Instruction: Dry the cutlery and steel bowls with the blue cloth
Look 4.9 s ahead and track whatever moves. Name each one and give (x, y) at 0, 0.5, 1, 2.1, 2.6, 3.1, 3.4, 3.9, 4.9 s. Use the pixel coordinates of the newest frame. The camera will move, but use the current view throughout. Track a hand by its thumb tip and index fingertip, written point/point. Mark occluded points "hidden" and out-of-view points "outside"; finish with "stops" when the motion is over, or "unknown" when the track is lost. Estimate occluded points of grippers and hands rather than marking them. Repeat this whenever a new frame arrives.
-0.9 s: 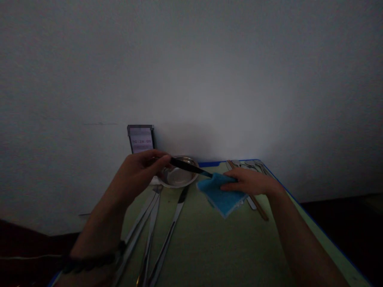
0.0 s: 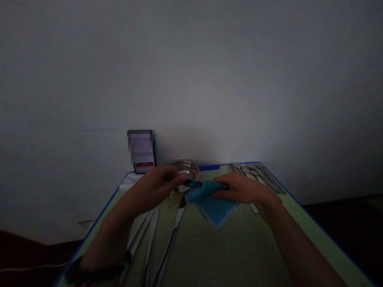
blue cloth: (212, 201) (224, 197) (217, 201) (220, 195) (228, 210) (219, 215) (224, 215) (220, 221) (235, 211)
steel table knife: (202, 185) (198, 176) (197, 186) (198, 176) (193, 176) (202, 193) (203, 193) (206, 198) (203, 187)
left hand: (187, 177)/(182, 188) (167, 163)/(165, 174) (183, 181)/(178, 189) (171, 164)/(166, 177) (167, 159)/(163, 172) (194, 187)/(185, 203) (185, 188)/(183, 199) (194, 197)/(186, 206) (177, 181)/(169, 189)
right hand: (211, 196)/(216, 197) (222, 189)/(225, 192) (214, 195)/(219, 197) (219, 186)/(224, 191) (220, 193)/(226, 198) (208, 197)/(213, 202) (212, 199)/(216, 202) (207, 204)/(211, 206) (223, 193)/(230, 198)

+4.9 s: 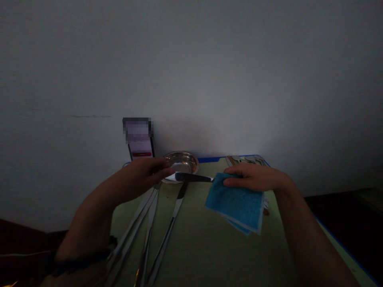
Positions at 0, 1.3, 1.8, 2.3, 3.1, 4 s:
blue cloth: (235, 203) (230, 202) (237, 198) (233, 201) (243, 191) (239, 191)
steel table knife: (202, 179) (202, 181) (204, 183) (205, 185) (212, 180) (201, 174)
left hand: (176, 172)/(167, 180) (187, 182)/(177, 192) (184, 185)/(176, 197) (198, 202)/(185, 204) (177, 189)/(171, 204) (162, 177)/(156, 190)
right hand: (224, 185)/(230, 190) (216, 184)/(225, 188) (226, 183)/(231, 188) (219, 182)/(226, 189) (233, 178)/(233, 180) (226, 173)/(230, 179)

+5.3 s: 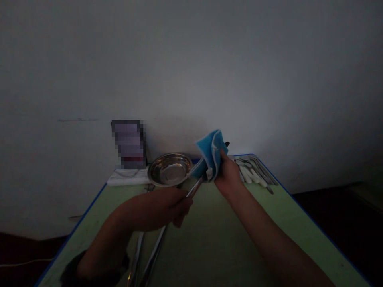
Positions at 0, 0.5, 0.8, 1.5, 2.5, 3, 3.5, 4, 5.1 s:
blue cloth: (211, 154) (201, 159) (199, 162) (195, 168) (194, 195) (189, 222) (189, 222) (189, 222) (189, 219)
steel table knife: (202, 179) (195, 179) (195, 182) (190, 184) (221, 179) (234, 178) (237, 171) (236, 184) (236, 184)
left hand: (194, 202)/(183, 222) (185, 197)/(175, 210) (190, 200)/(180, 213) (191, 199)/(182, 215) unknown
right hand: (220, 149)/(215, 149) (215, 152)/(209, 151) (213, 157)/(207, 156) (208, 159)/(202, 162) (204, 172)/(204, 166) (226, 175)/(222, 177) (232, 178)/(230, 170) (245, 187)/(240, 181) (197, 238)/(192, 208)

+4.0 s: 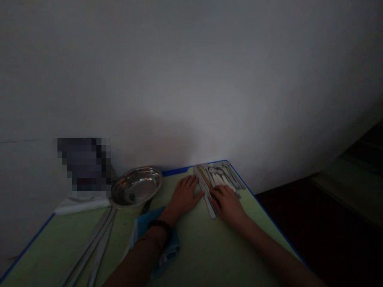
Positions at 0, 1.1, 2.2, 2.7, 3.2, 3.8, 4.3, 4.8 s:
blue cloth: (153, 241) (153, 242) (181, 201) (188, 169) (181, 191) (181, 206) (187, 185) (188, 184)
steel table knife: (145, 209) (145, 209) (136, 246) (138, 223) (140, 238) (133, 242) (144, 229) (152, 229)
left hand: (203, 192)/(199, 179) (119, 228)/(118, 230) (136, 251)/(139, 255) (128, 234)/(138, 234) (145, 234)/(135, 240) (111, 189)/(105, 185) (142, 234)/(150, 229) (151, 236)/(156, 232)
right hand: (213, 198)/(210, 192) (158, 264)/(155, 230) (183, 209)/(182, 202) (185, 158)/(187, 164) (174, 176)/(178, 183) (172, 189)/(178, 193) (188, 163)/(189, 169) (187, 161)/(189, 168)

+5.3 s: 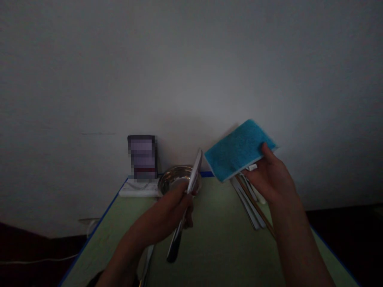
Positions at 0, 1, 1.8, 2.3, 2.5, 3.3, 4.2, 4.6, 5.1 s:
blue cloth: (239, 150) (208, 168) (209, 168) (218, 163) (218, 162) (212, 162) (212, 162) (232, 160) (210, 172)
steel table knife: (187, 198) (199, 197) (198, 202) (201, 183) (205, 184) (202, 185) (205, 188) (221, 189) (206, 196)
left hand: (195, 196)/(199, 200) (205, 197)/(205, 212) (210, 203)/(208, 217) (198, 192)/(197, 206) (202, 195)/(201, 210) (199, 192)/(199, 206) (206, 198)/(205, 213) (213, 202)/(212, 215) (209, 202)/(207, 213)
right hand: (260, 142)/(250, 140) (217, 159)/(209, 160) (220, 161)/(216, 161) (233, 158)/(225, 154) (227, 159)/(221, 154) (223, 163)/(222, 164) (219, 163)/(219, 161) (242, 160)/(233, 157) (223, 167)/(213, 174)

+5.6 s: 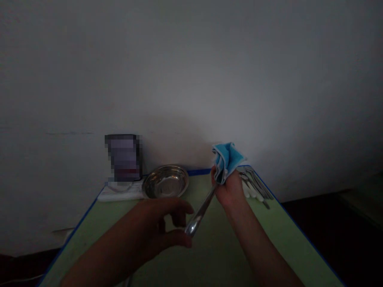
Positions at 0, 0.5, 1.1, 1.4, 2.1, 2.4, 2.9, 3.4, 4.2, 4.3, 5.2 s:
blue cloth: (192, 173) (189, 175) (214, 162) (218, 159) (217, 159) (188, 174) (204, 168) (187, 179) (179, 187) (177, 187) (190, 178)
steel table knife: (212, 192) (192, 189) (205, 191) (206, 193) (208, 193) (187, 197) (199, 199) (196, 195) (189, 197) (188, 198) (198, 195)
left hand: (190, 237)/(188, 215) (184, 208)/(174, 209) (188, 226)/(176, 240) (192, 234)/(180, 241) (190, 234)/(179, 240) (189, 212)/(181, 225) (190, 225)/(178, 242) (187, 218)/(185, 224) (186, 222)/(187, 224) (186, 221)/(189, 221) (189, 224)/(187, 228)

